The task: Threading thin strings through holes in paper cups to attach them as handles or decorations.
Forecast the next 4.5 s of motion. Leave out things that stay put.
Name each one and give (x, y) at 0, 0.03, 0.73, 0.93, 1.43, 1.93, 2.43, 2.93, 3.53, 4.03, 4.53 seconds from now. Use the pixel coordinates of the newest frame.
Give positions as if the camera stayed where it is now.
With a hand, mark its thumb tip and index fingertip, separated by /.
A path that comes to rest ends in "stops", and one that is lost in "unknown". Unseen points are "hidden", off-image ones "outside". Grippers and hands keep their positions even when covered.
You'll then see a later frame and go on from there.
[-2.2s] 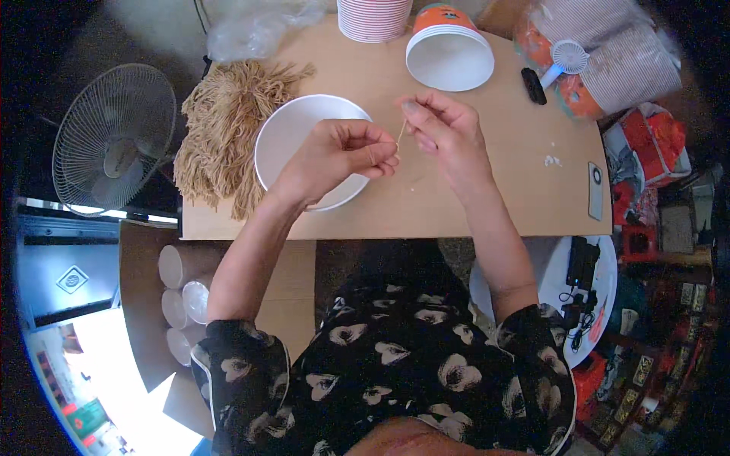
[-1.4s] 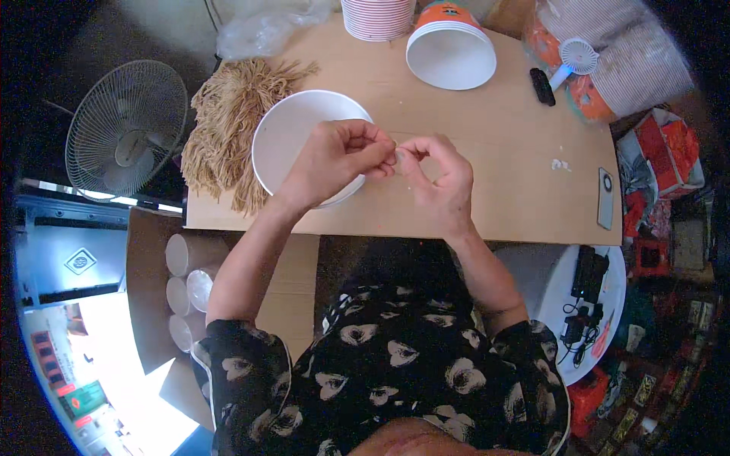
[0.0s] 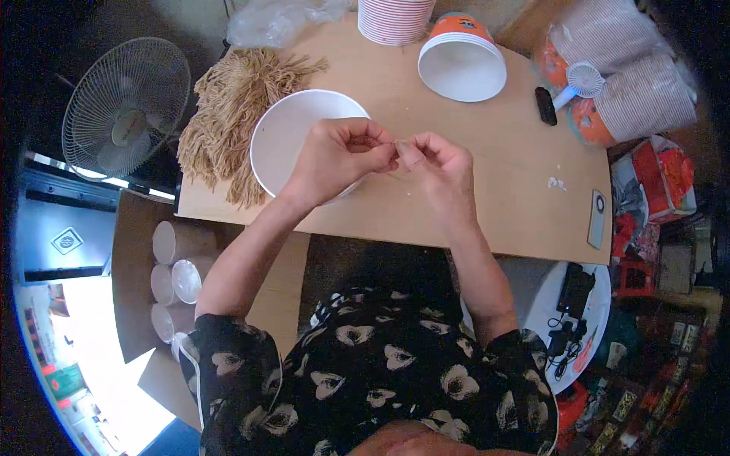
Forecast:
thin tan string: (397, 145) (398, 145) (402, 144) (400, 149) (397, 152) (402, 156) (402, 157) (405, 159) (408, 155) (407, 155) (412, 159)
left hand: (391, 153)/(389, 147) (391, 154)/(391, 146) (393, 153)/(397, 153) (393, 155)/(396, 154) (389, 157)/(392, 152) (391, 157)/(394, 152) (393, 158)/(395, 153) (393, 160)/(396, 153) (396, 157)/(402, 149) (394, 158)/(399, 142) (395, 161)/(406, 143)
right hand: (405, 144)/(403, 151) (404, 144)/(402, 151) (425, 134)/(416, 130) (405, 145)/(398, 140) (402, 154)/(401, 151) (410, 153)/(408, 153) (408, 156)/(407, 153) (412, 154)/(407, 152) (416, 147)/(410, 150) (427, 151)/(423, 157) (424, 148)/(418, 158)

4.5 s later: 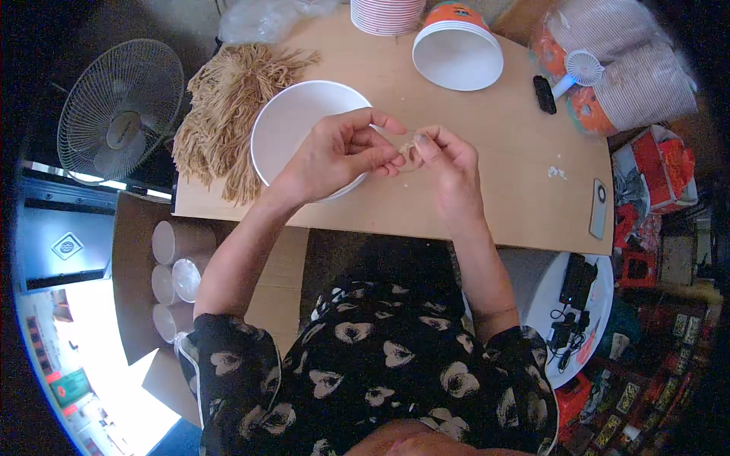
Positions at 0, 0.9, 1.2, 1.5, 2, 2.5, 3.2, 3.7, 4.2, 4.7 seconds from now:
thin tan string: (406, 149) (404, 150) (406, 149) (424, 178) (427, 196) (409, 225) (421, 283) (426, 280) (410, 275) (410, 274)
left hand: (388, 152)/(399, 134) (393, 153)/(398, 133) (394, 156)/(403, 140) (400, 175)/(400, 170) (374, 188)/(377, 179) (305, 135)/(294, 96) (431, 116)/(460, 115) (409, 289)/(417, 279) (400, 275)/(398, 258) (401, 282)/(402, 275)
right hand: (418, 138)/(412, 149) (410, 147)/(411, 144) (416, 140)/(406, 138) (443, 181)/(436, 183) (466, 210)/(461, 219) (468, 263)/(456, 269) (449, 308)/(443, 308) (435, 278)/(432, 276) (421, 275)/(416, 260) (413, 274)/(418, 275)

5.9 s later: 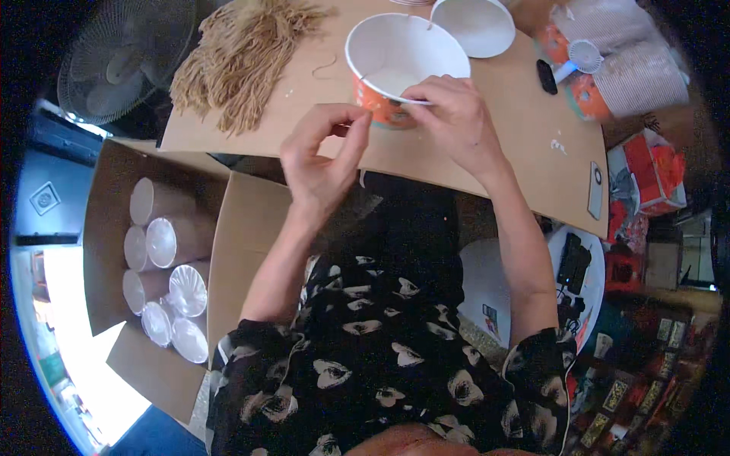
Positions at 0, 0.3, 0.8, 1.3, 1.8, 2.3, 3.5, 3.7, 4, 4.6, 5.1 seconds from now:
thin tan string: (374, 91) (383, 63) (385, 63) (386, 60) (390, 64) (397, 52) (412, 57) (403, 55) (395, 63) (403, 56) (405, 64)
left hand: (364, 119)/(362, 113) (375, 116)/(370, 111) (373, 109)/(369, 107) (377, 105)/(373, 103) (374, 111)/(369, 103) (359, 47)/(362, 37) (388, 76)/(391, 72) (385, 79)/(387, 71) (388, 75)/(386, 50) (380, 73)/(382, 68) (383, 72)/(381, 72)
right hand: (412, 110)/(409, 102) (406, 108)/(404, 100) (405, 110)/(406, 99) (410, 87)/(402, 80) (393, 90)/(391, 90) (390, 79)/(392, 79) (424, 52)/(415, 56) (414, 52)/(406, 56) (401, 63)/(397, 67) (412, 53)/(404, 56) (418, 61)/(409, 58)

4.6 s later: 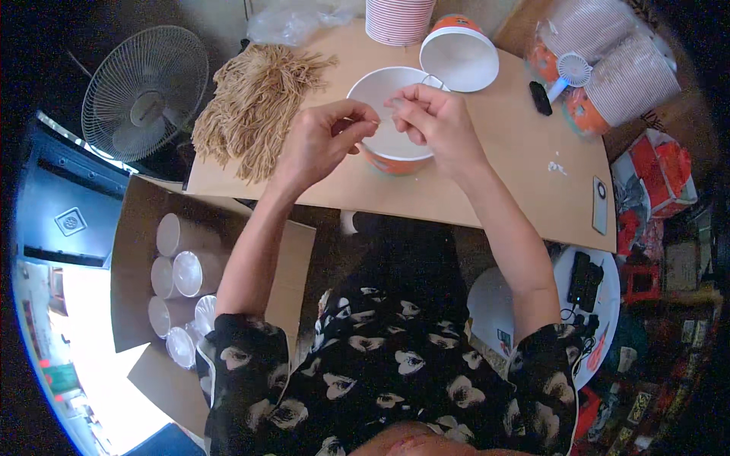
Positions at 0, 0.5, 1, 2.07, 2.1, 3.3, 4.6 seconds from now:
thin tan string: (388, 108) (390, 116) (379, 127) (380, 119) stops
right hand: (395, 106)/(389, 109) (401, 112)/(394, 110) (386, 141)/(385, 133) (391, 132)/(388, 123) (390, 132)/(388, 122) (398, 117)/(388, 122) (387, 132)/(385, 128)

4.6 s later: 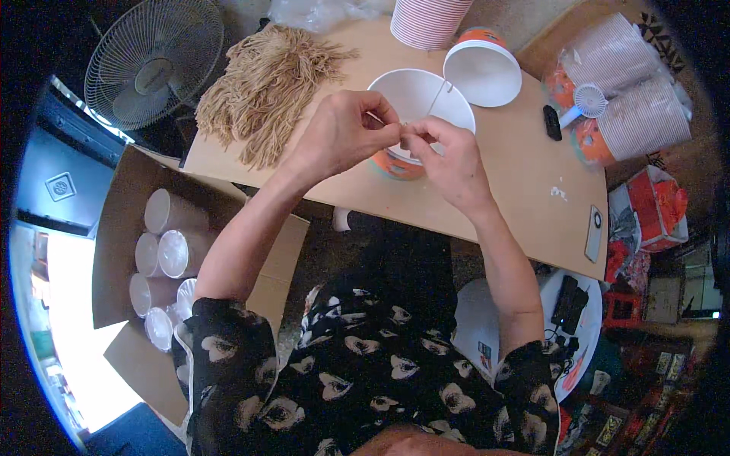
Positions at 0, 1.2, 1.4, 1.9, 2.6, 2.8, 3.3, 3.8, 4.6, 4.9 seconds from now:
orange paper cup with white inside: (417, 119) (417, 119) (417, 119) (417, 119) (417, 119) (417, 119) (417, 119) (417, 119) (417, 119) (476, 128)
thin tan string: (406, 125) (407, 126) (409, 128) (408, 129) (410, 129) (410, 132) (413, 138) (420, 138) (455, 164) (474, 115)
left hand: (396, 129)/(390, 129) (396, 131)/(397, 130) (396, 135)/(398, 128) (399, 132)/(398, 130) (401, 137)/(400, 136) (406, 135)/(404, 133) (403, 140)/(401, 139) (406, 146)/(406, 139) (403, 173)/(410, 163) (444, 113)/(466, 110)
right hand: (407, 137)/(404, 131) (409, 130)/(405, 137) (412, 128)/(405, 136) (422, 137)/(411, 134) (412, 138)/(412, 133) (414, 138)/(414, 138) (425, 134)/(420, 137) (430, 128)/(428, 135) (489, 166)/(489, 164) (543, 185)/(550, 174)

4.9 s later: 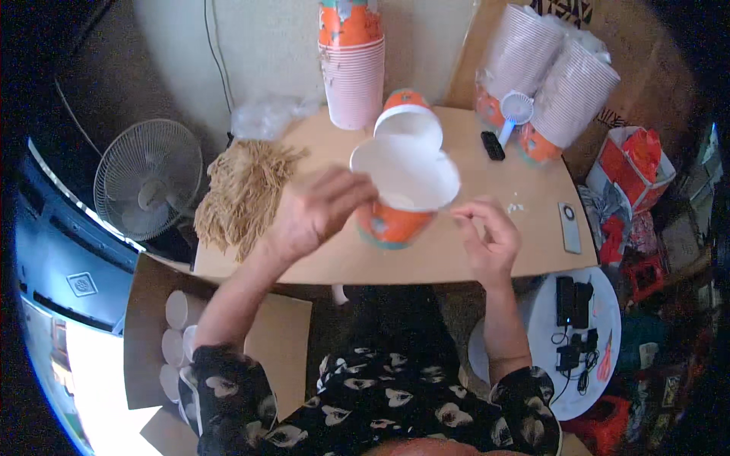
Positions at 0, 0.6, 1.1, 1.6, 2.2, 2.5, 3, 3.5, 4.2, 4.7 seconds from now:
orange paper cup with white inside: (403, 189) outside outside (345, 15) (352, 35) (352, 35) hidden hidden hidden hidden
thin tan string: (376, 188) (310, 8) hidden hidden hidden hidden hidden hidden hidden hidden
orange paper cup with white inside: (408, 123) (408, 123) (408, 123) (408, 123) (408, 123) (408, 136) (407, 134) (401, 195) (391, 216) (410, 211)
left hand: (355, 196)/(368, 188) (304, 6)/(309, 8) outside (356, 12)/outside (384, 113)/(373, 98) (382, 140)/(372, 134) (377, 141)/(370, 130) (368, 199)/(371, 181) (371, 199)/(374, 194) (351, 160)/(357, 164)
right hand: (454, 218)/(457, 207) (469, 230)/(468, 226) (465, 242)/(463, 240) (466, 246)/(463, 241) (461, 216)/(460, 215) (438, 153)/(443, 155) (436, 154)/(444, 149) (422, 244)/(444, 175) (411, 262)/(435, 195) (398, 266)/(447, 224)

